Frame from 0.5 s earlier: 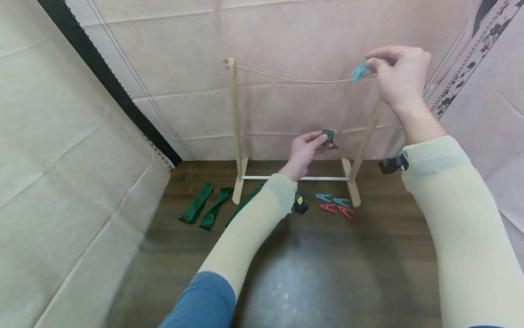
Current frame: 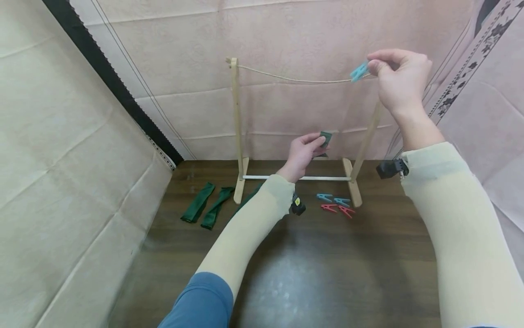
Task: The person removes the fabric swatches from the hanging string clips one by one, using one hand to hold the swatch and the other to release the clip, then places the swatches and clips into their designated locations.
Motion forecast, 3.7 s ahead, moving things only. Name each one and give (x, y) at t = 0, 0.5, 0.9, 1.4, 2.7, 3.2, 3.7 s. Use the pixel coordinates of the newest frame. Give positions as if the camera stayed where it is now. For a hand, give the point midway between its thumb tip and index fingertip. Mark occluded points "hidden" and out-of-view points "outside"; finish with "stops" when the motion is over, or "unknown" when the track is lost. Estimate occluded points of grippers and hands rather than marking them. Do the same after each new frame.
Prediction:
green fabric swatch: (325, 141) (319, 144) (310, 158) (296, 175) (280, 216) stops
blue clothespin: (359, 72) (353, 92) (342, 132) (340, 173) (348, 195) (348, 199) (360, 206)
left hand: (324, 137) (319, 141) (307, 155) (293, 172) (264, 227) (262, 228) (259, 219)
right hand: (368, 59) (361, 81) (348, 124) (345, 166) (353, 190) (353, 196) (364, 204)

